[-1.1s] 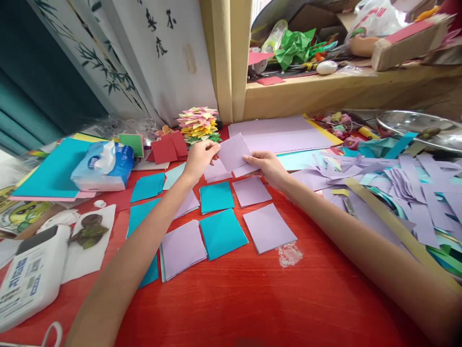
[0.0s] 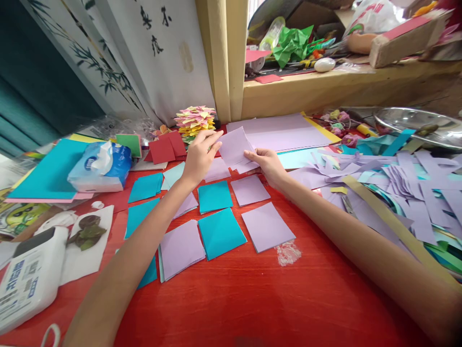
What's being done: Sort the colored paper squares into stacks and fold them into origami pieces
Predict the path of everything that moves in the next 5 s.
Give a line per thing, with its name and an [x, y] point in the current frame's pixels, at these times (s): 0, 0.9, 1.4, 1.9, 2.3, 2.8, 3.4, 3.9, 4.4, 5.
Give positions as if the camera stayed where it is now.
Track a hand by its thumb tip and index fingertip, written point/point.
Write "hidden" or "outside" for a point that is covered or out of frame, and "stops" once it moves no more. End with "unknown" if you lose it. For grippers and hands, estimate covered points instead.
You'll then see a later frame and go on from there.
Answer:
stack of lavender paper squares: [236, 148] [243, 152] [254, 142] [251, 141] [235, 148] [237, 153] [275, 121] [283, 146] stops
single lavender paper square: hidden [224, 147] [213, 162] [211, 170] stops
stack of pale blue paper squares: [173, 175] [173, 175] [173, 175] [173, 175] [173, 175] [173, 175] [173, 175] [177, 176] [175, 157] [209, 141]
left hand: [220, 142]/[226, 133] [210, 142]/[208, 148] [204, 155]/[204, 159] [215, 151]/[211, 155] [231, 149]/[226, 150] [227, 156]/[229, 139] [199, 161]/[201, 157] [179, 182]/[173, 170] [182, 162]/[178, 156] [210, 137]/[206, 135]
right hand: [245, 151]/[249, 161] [246, 152]/[245, 159] [259, 144]/[262, 153] [256, 142]/[257, 152] [241, 150]/[241, 151] [243, 155]/[244, 144] [270, 136]/[268, 123] [286, 153]/[298, 134] [262, 136]/[266, 117] [235, 145]/[225, 150]

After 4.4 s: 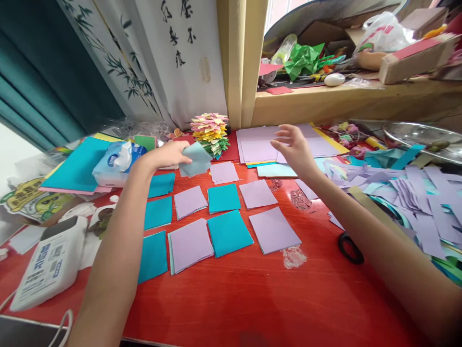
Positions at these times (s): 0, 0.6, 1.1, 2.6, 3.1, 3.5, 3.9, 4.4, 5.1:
stack of pale blue paper squares: [195, 159] [237, 147] [233, 150] [243, 155] [245, 159] [247, 156] [247, 164] [227, 168] [223, 170]
left hand: [196, 164]/[192, 158] [224, 142]/[220, 140] [219, 141]/[217, 141] [221, 148]/[220, 141] [230, 152]/[230, 143] [234, 152]/[232, 151] [235, 166]/[242, 157] [217, 167]/[218, 162] [222, 172]/[217, 166]
right hand: [272, 144]/[277, 126] [248, 151]/[238, 155] [244, 158]/[244, 163] [256, 149]/[251, 157] [247, 157]/[246, 158] [253, 156]/[254, 146] [253, 165]/[248, 157] [248, 169]/[242, 159] [242, 174]/[240, 165]

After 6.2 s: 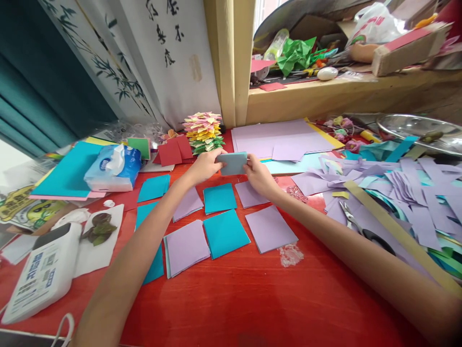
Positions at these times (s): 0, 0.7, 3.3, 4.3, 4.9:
stack of pale blue paper squares: [233, 164] [220, 169] [222, 177] stops
stack of teal paper squares: [154, 188] [154, 188] [241, 153] stops
left hand: [226, 164]/[230, 160] [216, 168]/[214, 165] unknown
right hand: [245, 166]/[240, 161] [241, 172]/[231, 170] [249, 154]/[241, 152] [248, 153]/[248, 151] [248, 155]/[250, 158]

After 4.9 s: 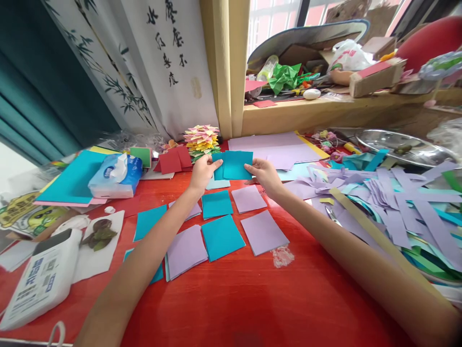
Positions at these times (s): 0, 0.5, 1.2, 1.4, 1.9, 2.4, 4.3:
right hand: [243, 164]/[245, 167] [245, 165]/[245, 167] [247, 163]/[244, 158] [245, 162]/[243, 158] [244, 163]/[242, 162] stops

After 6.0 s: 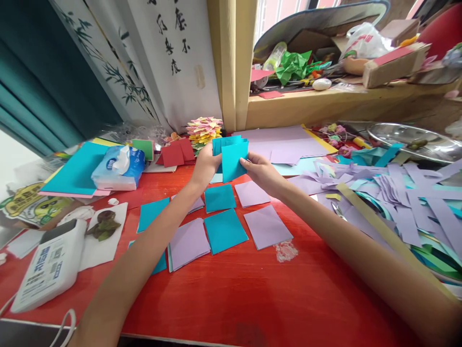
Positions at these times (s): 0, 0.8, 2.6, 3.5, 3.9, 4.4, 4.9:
stack of lavender paper squares: [284, 157] [284, 157] [284, 156] [289, 143] [246, 147] [245, 159] [233, 168]
stack of teal paper squares: [232, 157] [232, 170] hidden [174, 163] [214, 180] [167, 173] [180, 175]
loose lavender paper square: hidden hidden hidden hidden hidden [192, 153] [198, 170]
right hand: [239, 157]/[231, 158] [239, 166]/[232, 163] [272, 148]/[273, 150] [289, 149]/[294, 132] [247, 146]/[244, 148] [247, 154]/[240, 152] [236, 168]/[230, 163]

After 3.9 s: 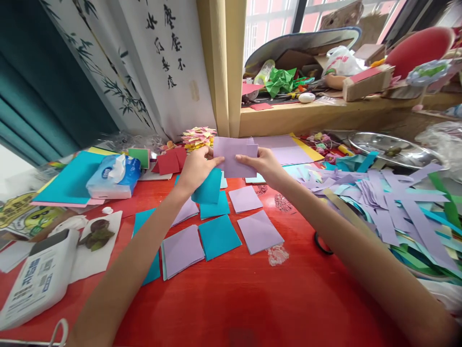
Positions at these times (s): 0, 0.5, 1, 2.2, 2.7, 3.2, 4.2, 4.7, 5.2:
stack of lavender paper squares: [237, 157] [236, 167] [226, 176] [225, 181] [225, 181] [225, 180] [227, 171] [226, 174] [220, 190]
stack of teal paper squares: [208, 188] [163, 182] [175, 183] [169, 184] [176, 180] [166, 187] [190, 188] [194, 189] [190, 193]
loose lavender paper square: hidden [187, 162] [192, 178] [186, 180] [204, 164] [186, 180] [216, 171] hidden hidden
left hand: [226, 158]/[220, 158] [182, 168]/[178, 166] [196, 162]/[195, 166] [183, 167]/[179, 169] [195, 160]/[194, 160] [180, 169]/[175, 172] [213, 166]/[207, 164] [216, 165]/[213, 167] [222, 169]/[222, 170]
right hand: [238, 155]/[236, 157] [238, 163]/[232, 160] [229, 175]/[223, 171] [228, 183]/[221, 178] [226, 181]/[221, 178] [225, 179]/[225, 180] [232, 172]/[225, 169] [230, 173]/[223, 168] [225, 188]/[216, 185]

